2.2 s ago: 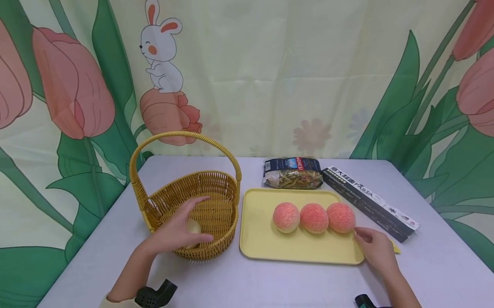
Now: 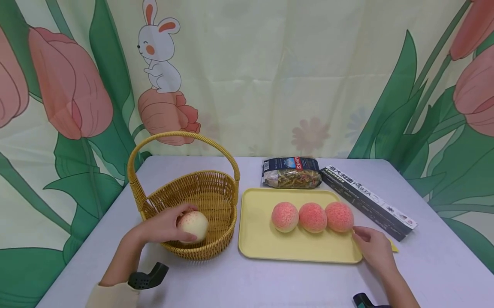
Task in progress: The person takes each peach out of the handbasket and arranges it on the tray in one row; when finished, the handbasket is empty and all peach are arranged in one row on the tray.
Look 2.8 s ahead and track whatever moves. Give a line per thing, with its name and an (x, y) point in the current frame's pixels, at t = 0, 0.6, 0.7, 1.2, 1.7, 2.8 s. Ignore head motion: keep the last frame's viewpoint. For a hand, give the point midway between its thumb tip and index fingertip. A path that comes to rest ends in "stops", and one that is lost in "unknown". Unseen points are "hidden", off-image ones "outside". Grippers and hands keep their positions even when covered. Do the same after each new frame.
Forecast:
pale cream peach with pink blush: (193, 227) (205, 217) (210, 217) (241, 216) (264, 234) (261, 239)
left hand: (200, 225) (213, 217) (217, 217) (247, 216) (270, 236) (266, 243)

